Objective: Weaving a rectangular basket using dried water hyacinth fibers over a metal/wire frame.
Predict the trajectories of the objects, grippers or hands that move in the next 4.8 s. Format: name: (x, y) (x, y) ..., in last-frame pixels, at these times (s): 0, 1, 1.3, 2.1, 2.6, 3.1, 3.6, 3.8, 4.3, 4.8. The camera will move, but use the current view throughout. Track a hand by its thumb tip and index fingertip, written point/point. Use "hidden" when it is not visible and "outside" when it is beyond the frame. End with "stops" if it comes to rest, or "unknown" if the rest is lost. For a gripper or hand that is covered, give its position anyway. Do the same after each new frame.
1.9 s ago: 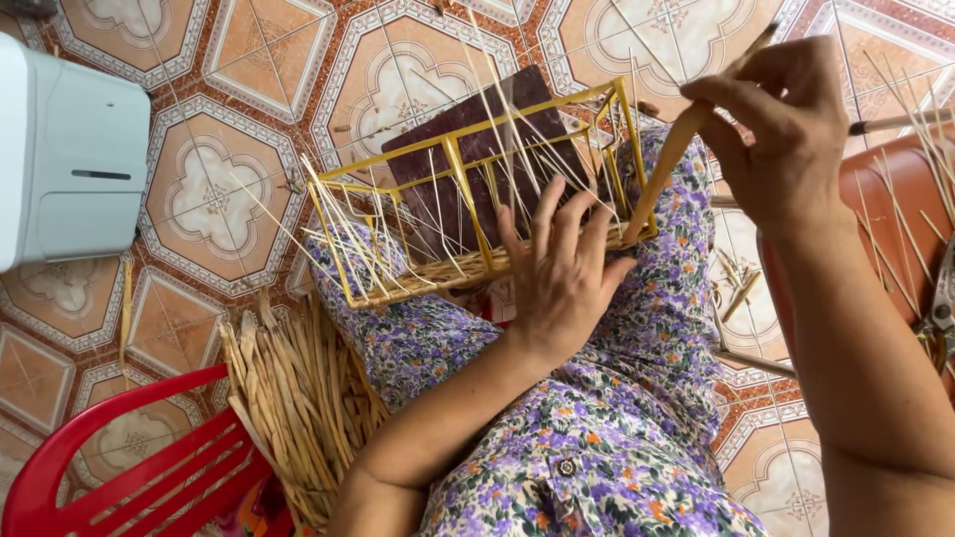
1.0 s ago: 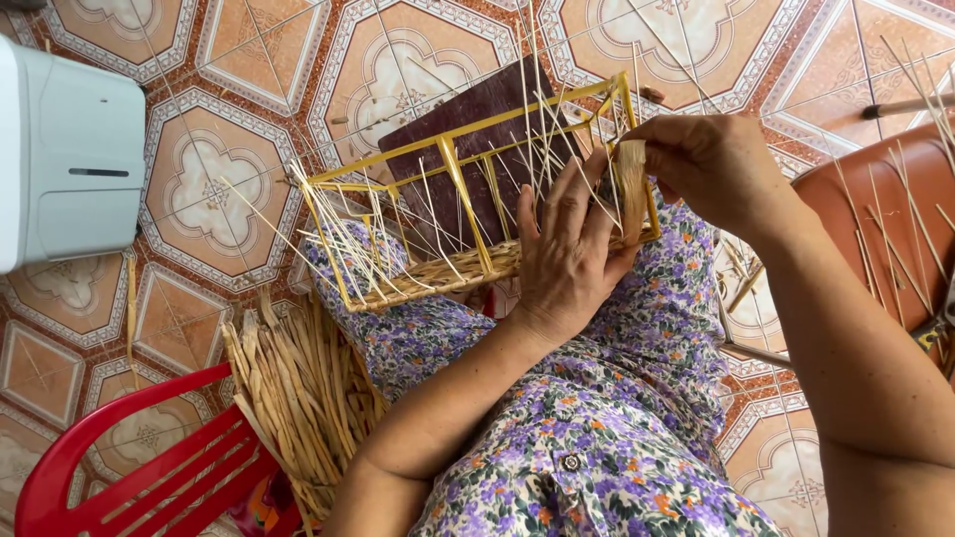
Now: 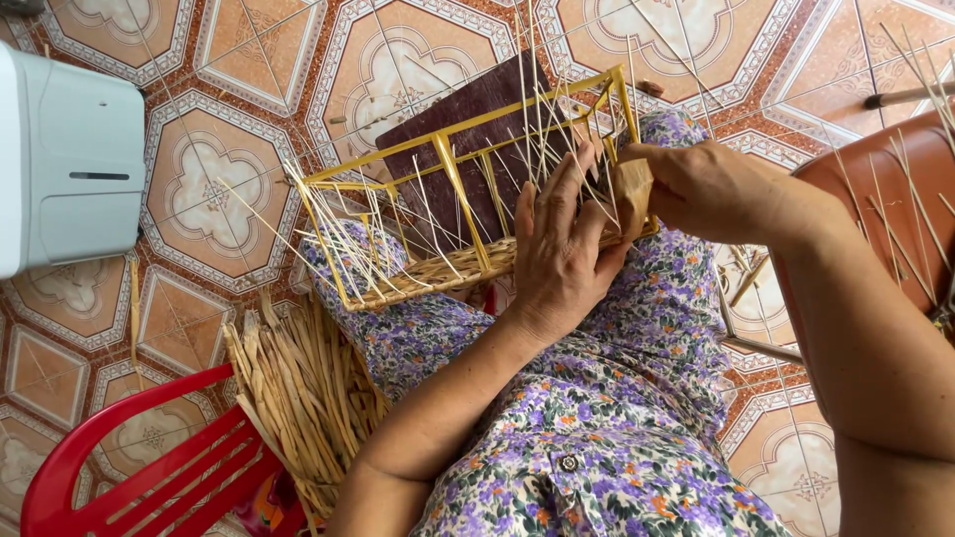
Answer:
flat dried water hyacinth strand: (633, 176) (618, 174) (614, 176) (639, 181) (633, 198) (626, 175) (625, 172) (623, 176) (697, 303) (770, 302)
left hand: (631, 235)/(604, 222) (622, 243)/(610, 217) (620, 241)/(605, 225) (623, 241)/(616, 226) (614, 244)/(617, 232) (630, 238)/(612, 223) (631, 230)/(614, 221) (631, 232)/(613, 226) (627, 229)/(605, 228) (635, 235)/(626, 230)
right hand: (643, 192)/(631, 162) (652, 223)/(653, 205) (642, 233)/(648, 220) (646, 244)/(644, 228) (642, 251)/(641, 228) (645, 235)/(648, 224) (656, 254)/(652, 252) (638, 249)/(634, 253) (776, 369)/(761, 375) (767, 301)/(751, 297)

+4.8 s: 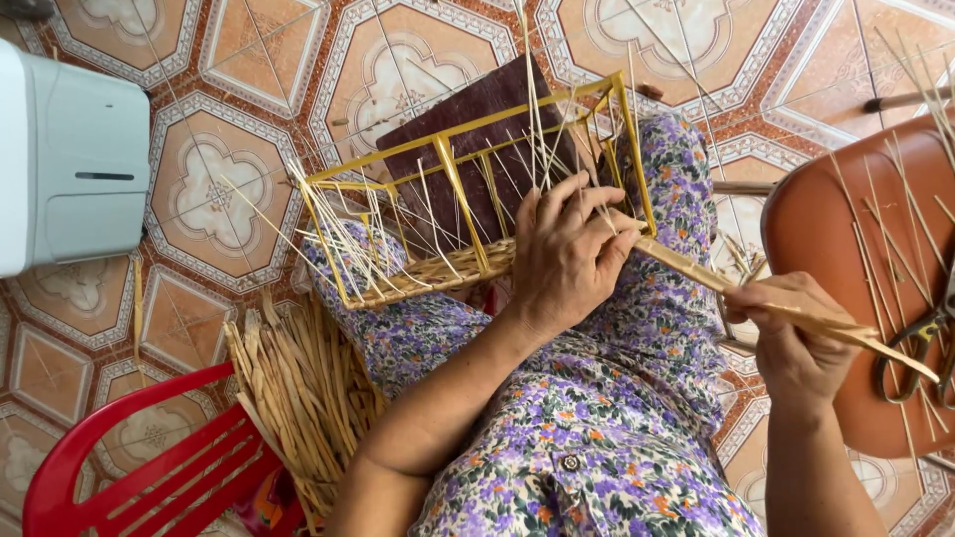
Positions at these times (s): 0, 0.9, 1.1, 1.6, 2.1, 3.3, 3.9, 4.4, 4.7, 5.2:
flat dried water hyacinth strand: (768, 303) (652, 127) (653, 161) (627, 188) (627, 202) (629, 194) (682, 301) (717, 266) (781, 237) (620, 132)
left hand: (636, 235)/(627, 229) (633, 243)/(621, 225) (635, 245)/(622, 229) (638, 236)/(605, 181) (633, 238)/(606, 200) (640, 240)/(630, 219) (624, 230)/(608, 229) (624, 227)/(607, 223) (637, 238)/(636, 227) (639, 238)/(625, 218)
right hand: (766, 302)/(750, 297) (645, 113)/(643, 95) (651, 165)/(636, 143) (633, 185)/(616, 171) (633, 205)/(605, 175) (648, 218)/(628, 141) (717, 327)/(711, 340) (667, 273)/(659, 261) (759, 235)/(742, 232) (613, 157)/(620, 141)

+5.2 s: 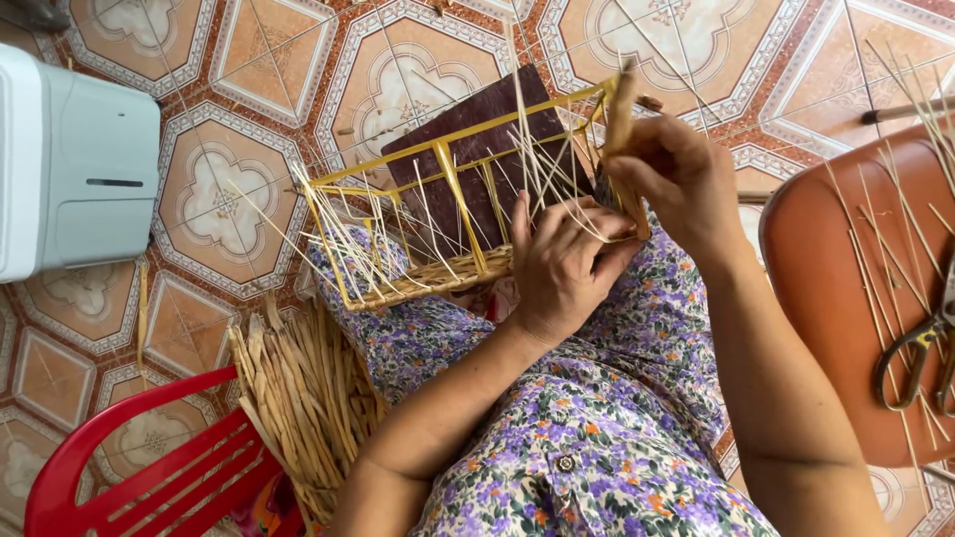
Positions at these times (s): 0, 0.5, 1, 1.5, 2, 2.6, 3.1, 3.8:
flat dried water hyacinth strand: (618, 142) (581, 175) (572, 176) (662, 163) (673, 228) (679, 271) (683, 287) hidden
left hand: (637, 245)/(623, 225) (634, 239)/(627, 220) (636, 228)/(619, 227) (634, 231)/(626, 228) (630, 219)/(613, 223) (628, 215)/(612, 221) (638, 259)/(632, 235) (551, 278)/(534, 244)
right hand: (611, 166)/(617, 151) (676, 174)/(665, 183) (648, 187)/(644, 181) (685, 209)/(699, 207) (686, 226)/(697, 215) (659, 224)/(643, 217) (661, 221)/(648, 209) (648, 243)/(672, 207)

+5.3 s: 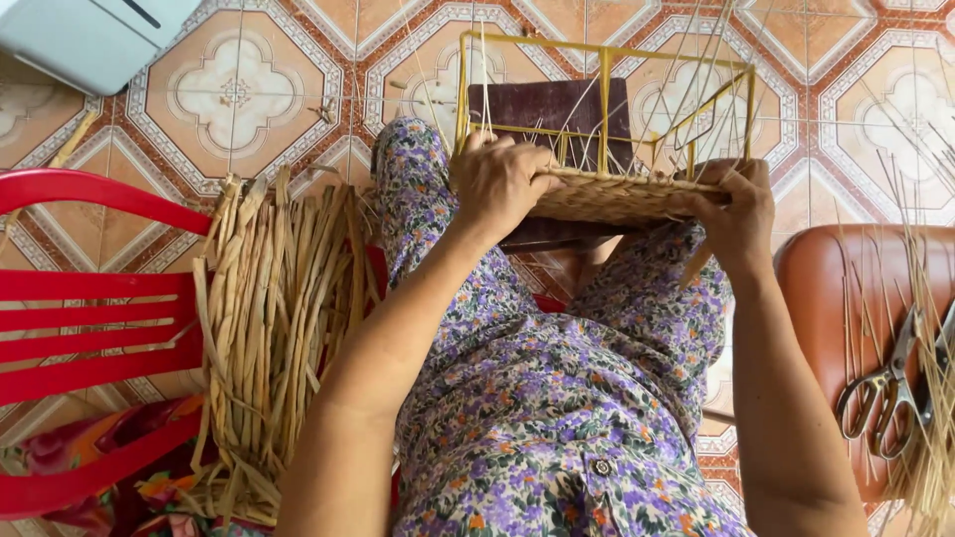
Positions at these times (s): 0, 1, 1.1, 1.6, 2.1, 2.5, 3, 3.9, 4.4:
yellow wire basket frame with woven base: (600, 146) (602, 146) (595, 152) (604, 146) (590, 119) (580, 109) (588, 122) (585, 130) (574, 135)
flat dried water hyacinth strand: (697, 261) (748, 250) (738, 238) (748, 257) (804, 214) (795, 116) (824, 111) (826, 147) (809, 157)
left hand: (563, 181)/(544, 175) (590, 191)/(590, 170) (572, 193)/(572, 146) (494, 186)/(497, 175) (475, 75)/(485, 78) (450, 32)/(456, 48) (526, 27)/outside (702, 119)/(699, 90) (673, 147)/(685, 94)
right hand: (681, 196)/(699, 181) (620, 197)/(624, 179) (625, 208)/(631, 178) (549, 203)/(558, 178) (719, 83)/(719, 62) (722, 129)/(734, 105) (710, 100)/(720, 78) (724, 116)/(727, 102) (702, 131)/(709, 111)

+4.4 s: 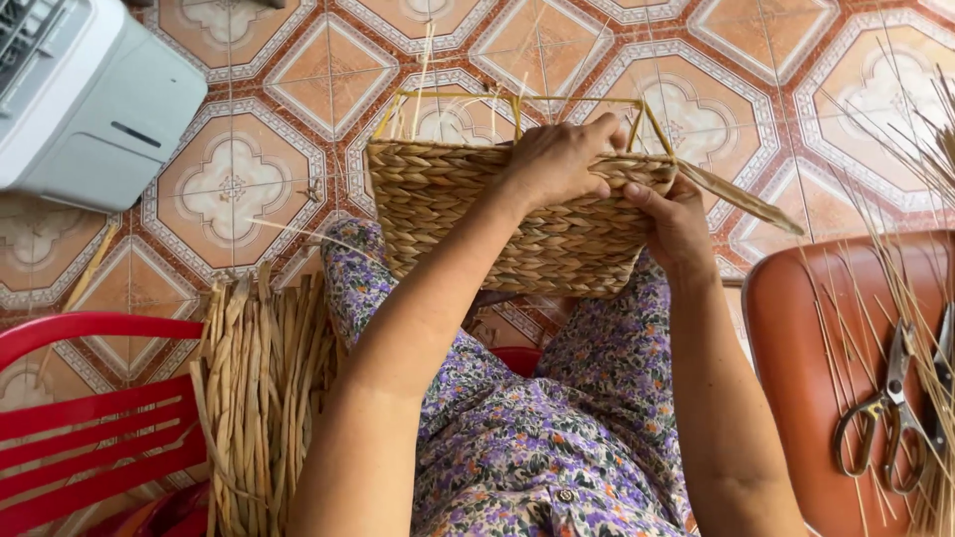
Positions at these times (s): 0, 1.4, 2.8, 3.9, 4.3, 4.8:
yellow wire basket frame with woven base: (515, 197) (555, 199) (591, 106) (572, 252) (561, 250) (555, 249)
flat dried water hyacinth strand: (739, 197) (723, 217) hidden (724, 471) (738, 394) (745, 380)
left hand: (612, 197)/(615, 148) (389, 167)/(385, 140) unknown
right hand: (633, 183)/(637, 162) (636, 203)/(640, 179) (739, 130)/(713, 116) (681, 374)/(681, 371) (682, 337)/(671, 326) (672, 333)/(666, 330)

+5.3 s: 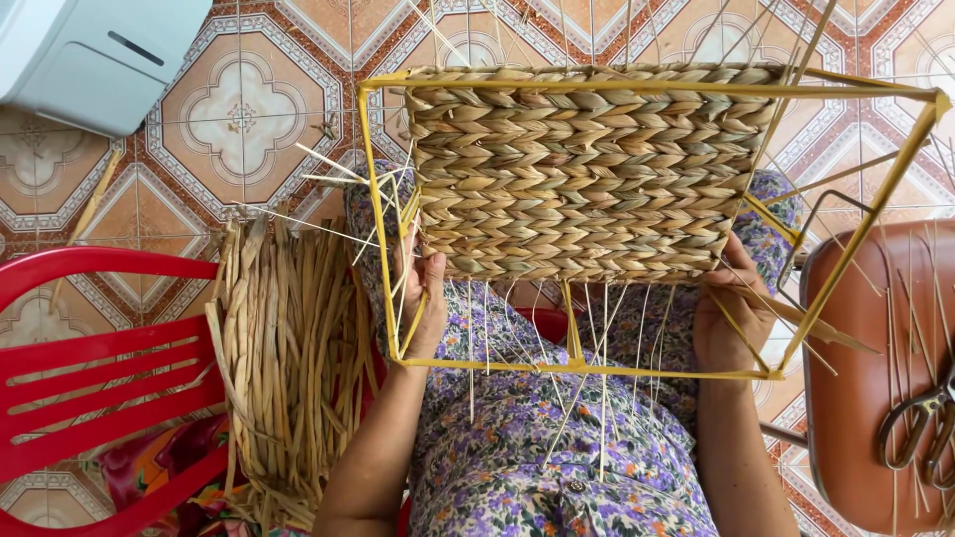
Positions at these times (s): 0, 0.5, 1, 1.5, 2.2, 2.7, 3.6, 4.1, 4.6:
yellow wire basket frame with woven base: (589, 194) (592, 190) (606, 180) (567, 180) (547, 191) (514, 190) stops
flat dried water hyacinth strand: (809, 321) (803, 318) (790, 312) (783, 292) hidden hidden hidden hidden hidden
thick dried water hyacinth stalk: hidden hidden hidden hidden hidden (246, 288) (223, 287) (301, 278) (213, 294)
left hand: (438, 256)/(417, 223) (441, 259)/(418, 228) (442, 249)/(420, 218) (447, 242)/(413, 200) (434, 221)/(438, 207) (262, 328)/(257, 326) (213, 328)/(212, 332) (301, 319)/(302, 324) (266, 317)/(240, 312)
right hand: (718, 275)/(715, 275) (711, 276)/(712, 272) (716, 273)/(716, 270) (724, 289)/(717, 256) unknown

